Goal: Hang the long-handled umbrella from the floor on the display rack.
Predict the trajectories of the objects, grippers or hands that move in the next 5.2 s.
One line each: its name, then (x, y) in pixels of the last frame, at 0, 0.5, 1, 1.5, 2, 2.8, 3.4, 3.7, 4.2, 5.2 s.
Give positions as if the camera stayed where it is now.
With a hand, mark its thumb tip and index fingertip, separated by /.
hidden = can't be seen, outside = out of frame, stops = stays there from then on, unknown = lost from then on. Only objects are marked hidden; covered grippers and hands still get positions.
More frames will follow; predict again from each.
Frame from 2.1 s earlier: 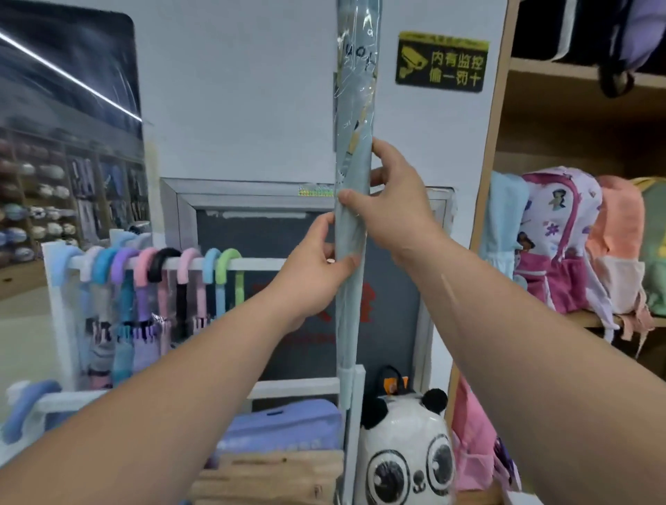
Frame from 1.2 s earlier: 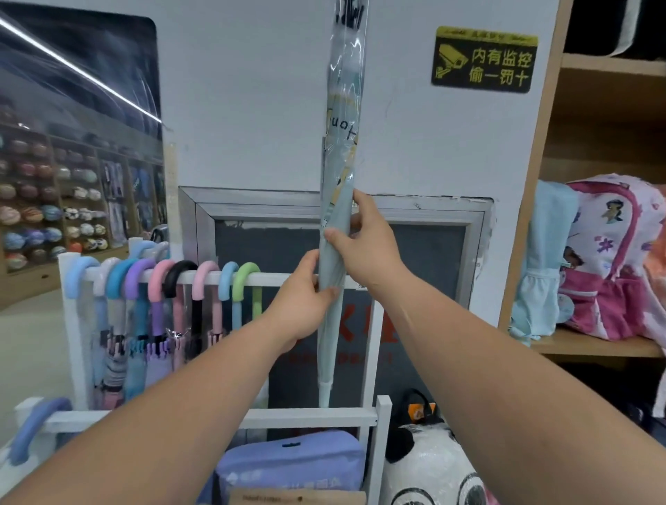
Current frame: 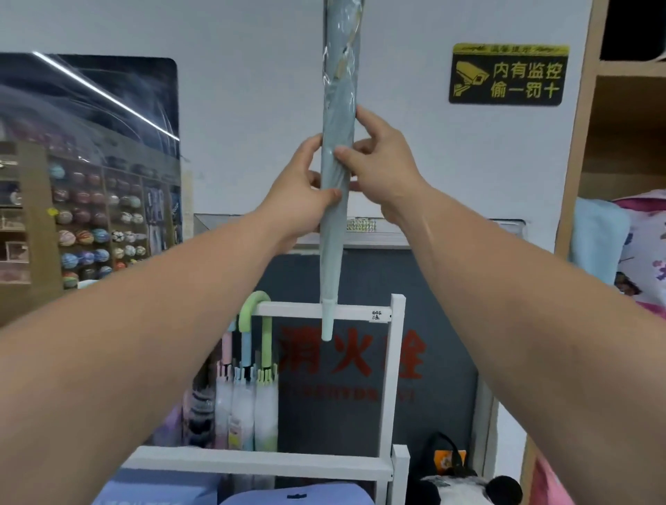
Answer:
mint green umbrella in plastic sleeve: (343, 26) (321, 11) (304, 101) (308, 183) (287, 217) (307, 254) (295, 298) (294, 323) (286, 347) (285, 378)
left hand: (337, 191)/(334, 137) (318, 167)/(316, 116) (310, 239)/(305, 199) (303, 229)/(299, 205) (304, 259)/(297, 235) (303, 233)/(308, 224) (296, 272)/(305, 258) (288, 258)/(291, 245) (295, 288)/(285, 285) (301, 250)/(301, 232)
right hand: (340, 153)/(348, 109) (323, 131)/(334, 86) (309, 208)/(320, 168) (300, 275)/(315, 231) (300, 225)/(306, 221) (307, 256)/(301, 255) (289, 266)/(296, 254) (293, 283)/(293, 274) (296, 258)/(295, 255) (294, 294)/(295, 289)

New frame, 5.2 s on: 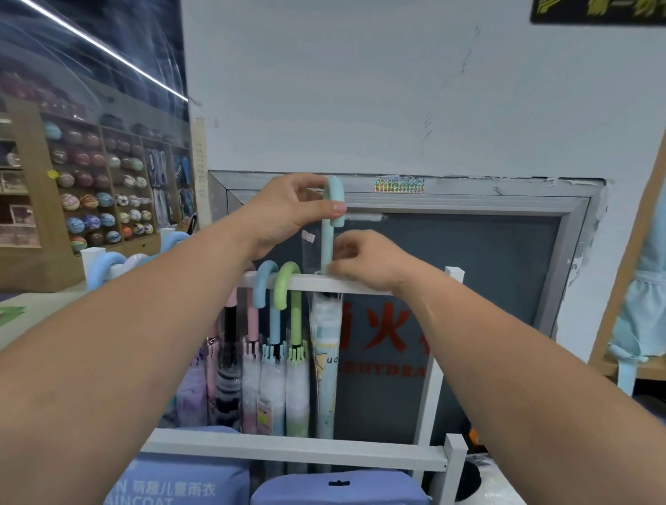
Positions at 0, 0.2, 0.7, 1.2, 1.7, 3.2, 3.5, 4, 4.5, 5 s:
mint green umbrella in plastic sleeve: (326, 362) (321, 379) (319, 416) (322, 415) (330, 411) stops
left hand: (346, 212)/(341, 191) (339, 240)/(337, 219) (336, 298)/(340, 250) (330, 309)/(326, 278) (348, 340)/(323, 253) unknown
right hand: (329, 264)/(329, 258) (341, 209)/(334, 202) (324, 267)/(323, 252) (324, 279)/(322, 265) (369, 309)/(374, 277) unknown

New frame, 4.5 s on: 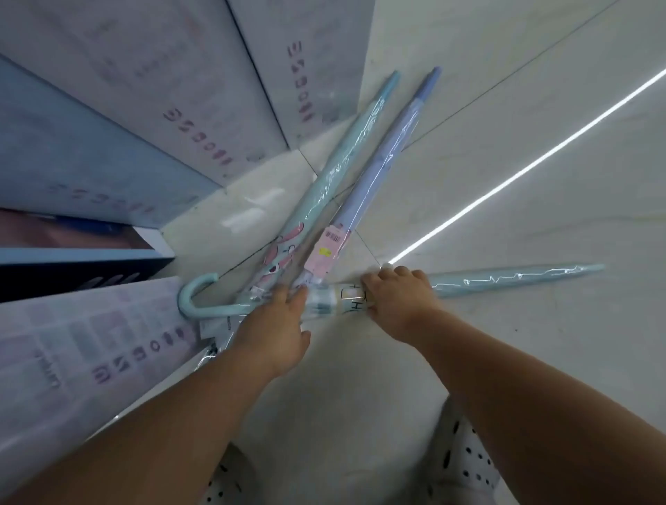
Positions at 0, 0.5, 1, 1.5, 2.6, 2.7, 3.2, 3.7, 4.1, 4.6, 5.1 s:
mint green umbrella in plastic sleeve: (375, 294) (431, 332) hidden hidden hidden hidden hidden hidden hidden hidden hidden
left hand: (309, 327)/(303, 284) (336, 359)/(323, 296) unknown
right hand: (366, 304)/(368, 283) (401, 331)/(406, 313) unknown

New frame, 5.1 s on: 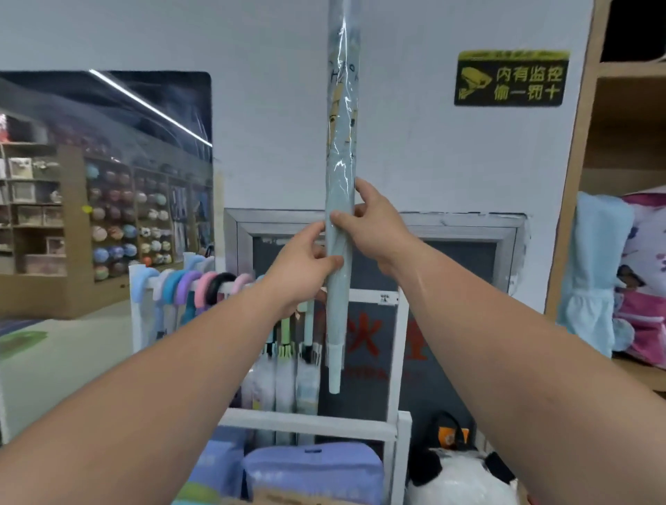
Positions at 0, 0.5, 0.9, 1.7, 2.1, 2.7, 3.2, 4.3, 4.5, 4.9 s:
mint green umbrella in plastic sleeve: (342, 104) (331, 61) (325, 47) (337, 155) (336, 183) (339, 226) (328, 261) (325, 323) (327, 328) (321, 334)
left hand: (341, 258)/(343, 226) (341, 208)/(344, 181) (344, 182)/(343, 157) (340, 272)/(341, 251) (345, 229)/(341, 216) (343, 268)/(344, 254) (339, 229)/(338, 219) (337, 251)/(338, 241) (338, 256)/(341, 247) (339, 274)/(339, 270)
right hand: (333, 212)/(341, 178) (342, 175)/(350, 149) (342, 150)/(349, 121) (333, 232)/(339, 222) (333, 263)/(339, 249) (338, 230)/(336, 229) (330, 259)/(328, 258) (333, 267)/(332, 258) (335, 273)/(334, 269) (339, 231)/(340, 220)

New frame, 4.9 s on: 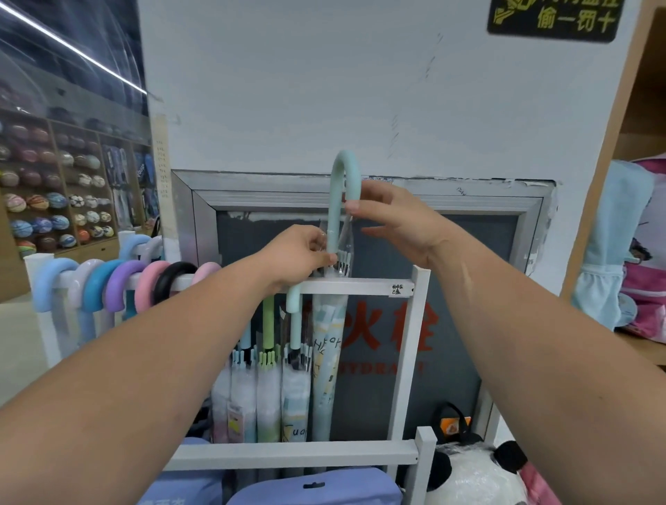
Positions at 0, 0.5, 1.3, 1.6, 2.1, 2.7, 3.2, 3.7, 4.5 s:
mint green umbrella in plastic sleeve: (328, 352) (330, 364) (323, 396) (321, 412) (328, 432) (320, 436) (342, 459) (342, 459) hidden
left hand: (336, 259)/(335, 254) (338, 274)/(339, 268) (329, 230)/(331, 219) (329, 249)/(328, 239) (330, 276)/(330, 268) (309, 276)/(313, 266) (295, 323)/(290, 292) (411, 492)/(400, 452) outside
right hand: (343, 202)/(340, 188) (339, 208)/(328, 202) (317, 255)/(324, 253) (316, 273)/(324, 272) (316, 302)/(324, 293) (299, 297)/(302, 277) (337, 313)/(338, 274) outside/(481, 490) unknown

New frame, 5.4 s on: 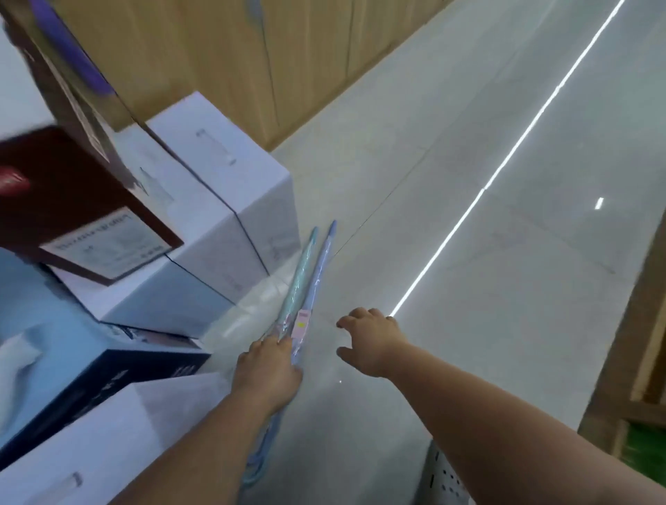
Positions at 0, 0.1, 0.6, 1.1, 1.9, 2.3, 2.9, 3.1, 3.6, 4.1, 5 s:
lavender blue umbrella with pink tag: (301, 328) (301, 328) (301, 320) (330, 336) (451, 355) (449, 391) (410, 367) (399, 321) (243, 255) outside hidden
teal umbrella with pink cartoon print: (284, 324) (284, 324) (284, 324) (284, 324) (332, 326) (341, 369) (341, 369) (341, 369) (341, 369) (341, 369) hidden
left hand: (299, 363)/(291, 346) (301, 364)/(292, 354) (289, 380)/(287, 374) (298, 387)/(294, 382) (356, 433)/(354, 410) (362, 430)/(363, 443) (415, 350)/(426, 356) (492, 278)/(506, 280) unknown
right hand: (338, 348)/(339, 320) (331, 352)/(332, 326) (311, 349)/(294, 332) (322, 346)/(312, 337) (449, 362)/(432, 351) (441, 393)/(434, 383) (457, 385)/(456, 354) (580, 389)/(572, 312) unknown

